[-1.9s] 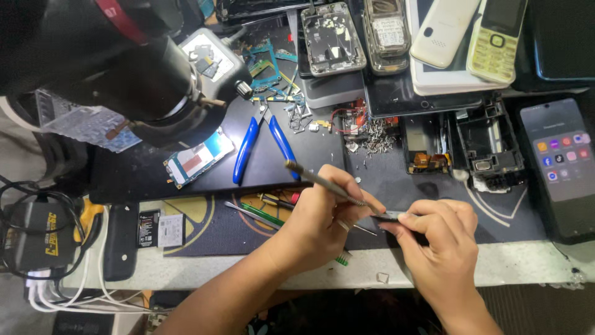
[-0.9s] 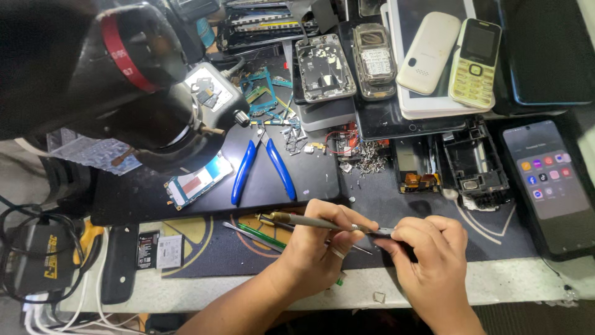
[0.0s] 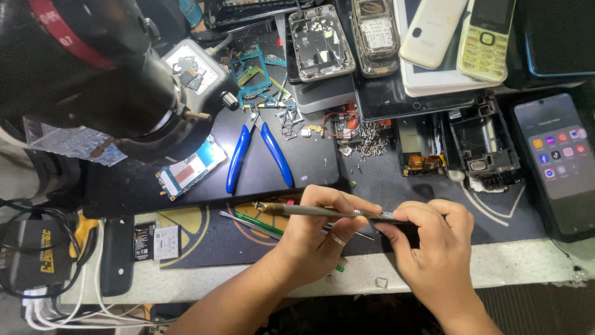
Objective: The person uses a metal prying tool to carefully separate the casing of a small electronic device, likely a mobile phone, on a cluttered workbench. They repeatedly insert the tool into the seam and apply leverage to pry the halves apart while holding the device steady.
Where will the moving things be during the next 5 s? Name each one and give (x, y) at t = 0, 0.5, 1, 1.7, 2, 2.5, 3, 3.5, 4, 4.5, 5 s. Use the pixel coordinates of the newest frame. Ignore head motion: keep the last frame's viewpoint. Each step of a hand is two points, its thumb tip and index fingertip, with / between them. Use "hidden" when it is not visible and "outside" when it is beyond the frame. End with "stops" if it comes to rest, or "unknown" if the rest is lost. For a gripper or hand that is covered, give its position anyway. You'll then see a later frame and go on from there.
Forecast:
craft knife with brass end cap: (318, 211) (320, 218) (317, 212) (335, 269) (333, 234) (340, 181) (342, 182) (351, 188) (346, 185) (352, 180) (371, 177)
left hand: (361, 220)/(344, 208) (364, 223)/(345, 213) (360, 222)/(343, 211) (366, 240)/(369, 238) (371, 225)/(363, 217) (367, 206)/(358, 185) (366, 212)/(359, 191) (379, 218)/(374, 193) (379, 210)/(374, 189) (380, 215)/(364, 181) (337, 202)/(330, 183)
right hand: (382, 226)/(400, 212) (383, 226)/(401, 214) (385, 226)/(400, 215) (384, 228)/(400, 215) (383, 227)/(400, 214) (379, 230)/(403, 219) (381, 229)/(403, 219) (378, 225)/(373, 188) (371, 214)/(376, 189) (375, 219)/(378, 179) (385, 215)/(383, 180)

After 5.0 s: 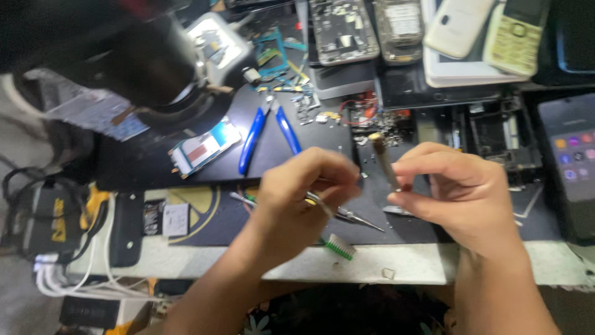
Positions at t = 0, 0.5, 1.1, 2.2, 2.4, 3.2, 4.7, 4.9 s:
craft knife with brass end cap: (387, 167) (393, 164) (393, 162) (397, 154) (396, 156) (393, 155) stops
flat metal prying tool: (242, 199) (245, 200) (249, 201) (303, 200) (350, 212) (338, 183) (355, 239) (359, 247)
left hand: (350, 190)/(346, 169) (293, 213)/(304, 206) (266, 188)/(275, 183) (311, 214)/(307, 185) (355, 215)/(363, 200) (351, 194)/(354, 179) (393, 230)/(384, 221) (392, 232)/(387, 224)

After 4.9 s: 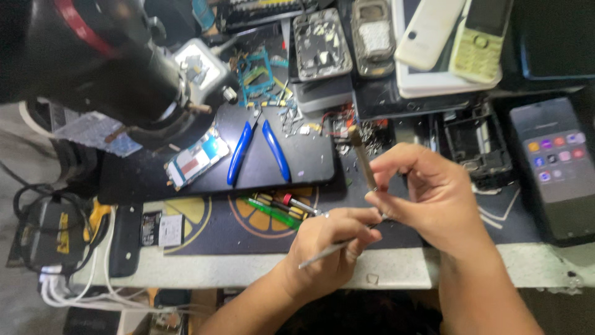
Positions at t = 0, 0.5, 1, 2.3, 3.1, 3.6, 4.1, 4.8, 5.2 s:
craft knife with brass end cap: (364, 165) (371, 161) (334, 165) (342, 196) stops
flat metal prying tool: (333, 248) (336, 257) (340, 268) (342, 281) (370, 283) (358, 198) (353, 202) (361, 254) (380, 284)
left hand: (368, 234)/(362, 227) (376, 234)/(365, 231) (377, 239)/(366, 237) (379, 242)/(370, 240) (382, 247)/(378, 240) (380, 215)/(370, 208) (375, 218)/(370, 214) (382, 239)/(384, 231) (391, 247)/(380, 266)
right hand: (373, 201)/(375, 170) (373, 198)/(381, 167) (360, 193)/(350, 168) (390, 224)/(389, 205) (391, 225)/(391, 206) (385, 229)/(391, 212) (384, 228)/(387, 208) (393, 231)/(391, 209) (392, 228)/(391, 207)

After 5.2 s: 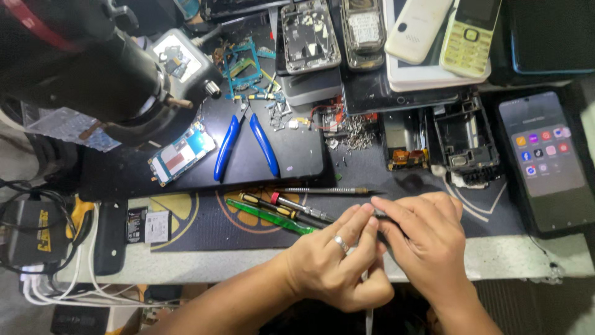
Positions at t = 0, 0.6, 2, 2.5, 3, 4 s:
thin grey phone casing: (383, 216) (383, 214) (380, 210) (390, 222) (377, 218) (405, 116)
flat metal prying tool: (366, 277) (355, 179) (363, 308) (362, 210) (354, 180) (327, 216)
left hand: (378, 241)/(367, 259) (378, 204)/(362, 196) (384, 238)/(365, 245) (365, 209)/(364, 206) (372, 206)/(365, 200) (355, 186)/(343, 182)
right hand: (380, 221)/(379, 200) (372, 221)/(381, 197) (378, 218)/(378, 193) (375, 217)/(383, 195) (368, 226)/(383, 198) (475, 61)/(428, 70)

